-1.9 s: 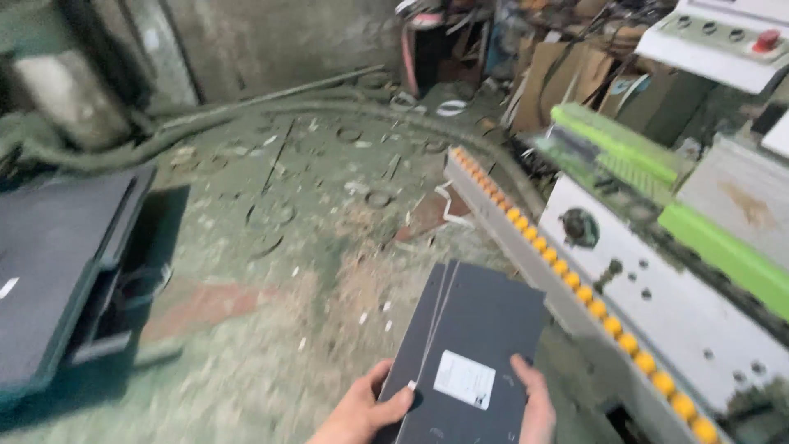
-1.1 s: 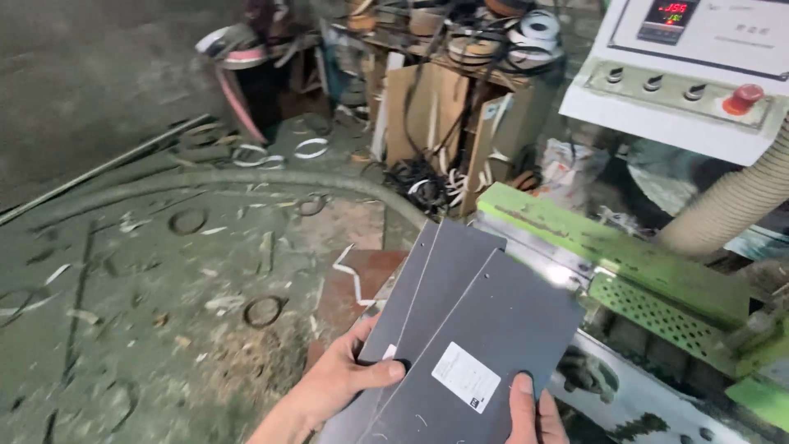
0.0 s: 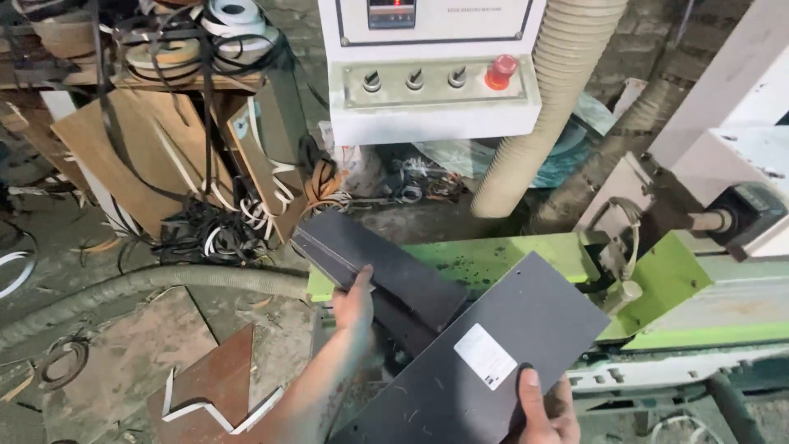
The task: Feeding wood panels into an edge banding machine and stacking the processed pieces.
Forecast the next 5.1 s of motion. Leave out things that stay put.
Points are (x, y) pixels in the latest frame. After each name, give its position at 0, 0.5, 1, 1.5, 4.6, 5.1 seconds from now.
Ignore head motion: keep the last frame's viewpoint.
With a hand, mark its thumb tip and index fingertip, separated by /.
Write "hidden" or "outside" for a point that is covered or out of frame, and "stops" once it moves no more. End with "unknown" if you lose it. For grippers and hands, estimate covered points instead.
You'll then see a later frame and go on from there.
dark grey panel with white label: (475, 370) (484, 385) (446, 377) (437, 376) (399, 413) (475, 402)
left hand: (368, 269)/(357, 286) (386, 271)/(395, 290) (383, 377)/(391, 373) (344, 408)/(359, 394) unknown
right hand: (528, 374)/(555, 373) (535, 389)/(555, 376) (487, 378)/(505, 365) (500, 381)/(512, 362) (435, 420)/(430, 441) (510, 392)/(519, 416)

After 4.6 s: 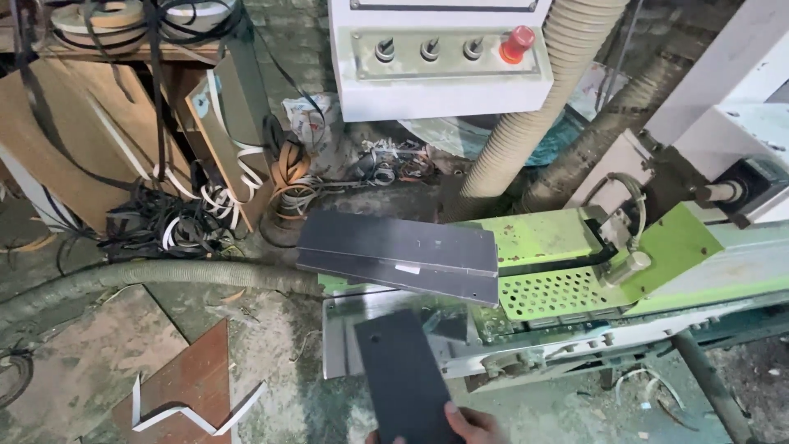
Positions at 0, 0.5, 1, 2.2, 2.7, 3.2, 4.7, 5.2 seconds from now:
dark grey panel with white label: (409, 395) (476, 375) (581, 376) hidden hidden hidden hidden hidden
narrow dark grey panel with white label: (397, 242) (397, 242) (397, 242) (385, 249) (448, 298) (496, 317) (516, 376) (498, 383)
right hand: (447, 397)/(441, 418) (509, 363)/(517, 384) (613, 352)/(614, 369) (427, 276)/(432, 234) unknown

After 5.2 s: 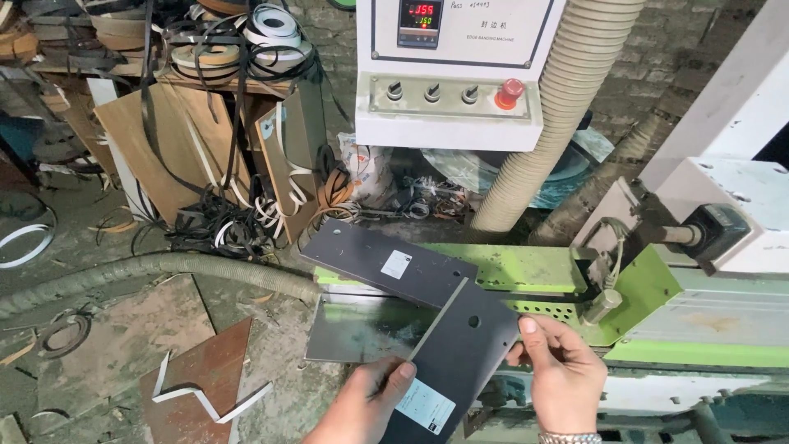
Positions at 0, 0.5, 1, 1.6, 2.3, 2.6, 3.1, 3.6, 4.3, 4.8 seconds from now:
narrow dark grey panel with white label: (444, 376) (359, 395) (451, 380) (504, 397) (546, 404) (576, 409) (660, 418) (756, 406) hidden hidden
dark grey panel with white label: (388, 264) (388, 264) (388, 264) (388, 264) (388, 264) (388, 264) (388, 264) (388, 264) (386, 271) (456, 350)
left hand: (411, 358)/(414, 363) (334, 390)/(337, 418) (447, 383)/(441, 415) (498, 395)/(490, 423) (541, 405)/(534, 425) (568, 408)/(562, 429) (650, 408)/(642, 432) (667, 405)/(654, 415) (414, 293)/(411, 297) (428, 425)/(423, 386)
right hand: (526, 323)/(523, 320) (396, 426)/(402, 437) (472, 399)/(482, 423) (527, 399)/(518, 419) (571, 404)/(566, 434) (601, 410)/(589, 432) (686, 411)/(669, 430) (742, 425)/(759, 426) (502, 380)/(492, 385) (506, 357)/(490, 350)

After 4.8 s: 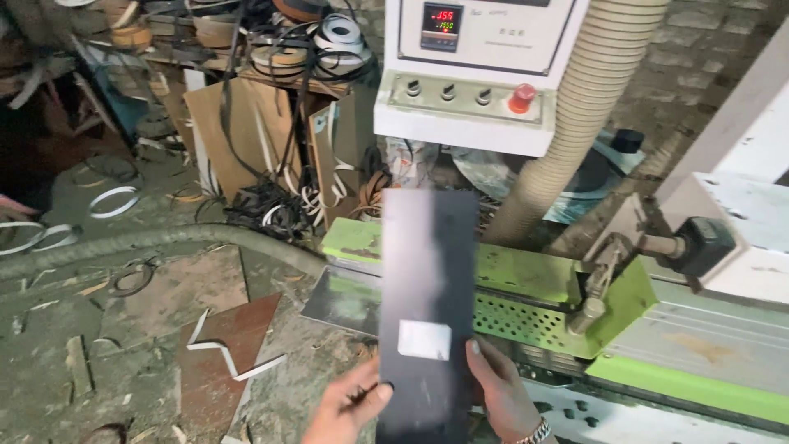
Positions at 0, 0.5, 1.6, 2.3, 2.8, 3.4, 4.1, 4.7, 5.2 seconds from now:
dark grey panel with white label: (427, 321) (434, 346) (399, 373) (445, 367) (464, 384) (481, 391) (493, 400) (509, 403) (530, 421)
left hand: (387, 380)/(395, 352) (383, 417)/(378, 376) (351, 391)/(371, 412) (434, 370)/(420, 382) (448, 396)/(439, 409) (468, 397)/(457, 419) (479, 398)/(464, 421) (493, 394)/(480, 415) (515, 398)/(505, 415)
right hand: (473, 337)/(466, 334) (471, 359)/(456, 365) (421, 385)/(415, 393) (466, 374)/(468, 401) (489, 390)/(495, 419) (507, 393)/(516, 426) (519, 394)/(514, 416) (534, 397)/(523, 417) (551, 401)/(543, 418)

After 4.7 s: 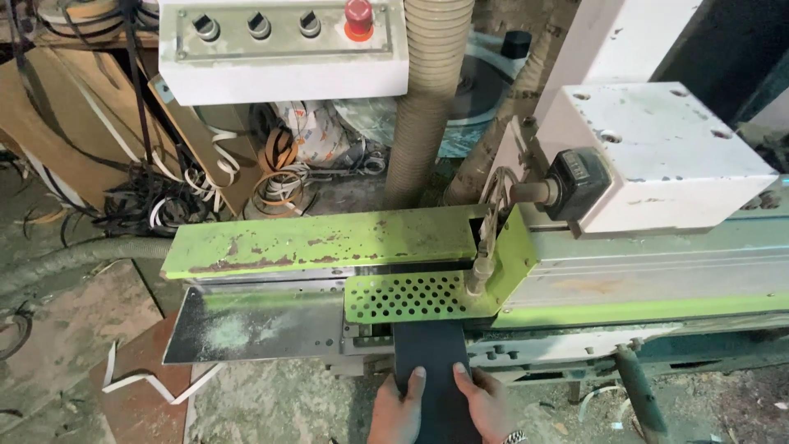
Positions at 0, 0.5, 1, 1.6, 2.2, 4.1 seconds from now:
dark grey panel with white label: (433, 370) (452, 386) (497, 391) (595, 386) (655, 357) hidden
left hand: (418, 362)/(412, 382) (436, 365)/(433, 379) (478, 356)/(470, 372) (574, 346)/(556, 362) outside/(757, 395) outside
right hand: (456, 355)/(451, 372) (471, 356)/(469, 369) (515, 350)/(518, 362) (611, 346)/(608, 352) outside unknown

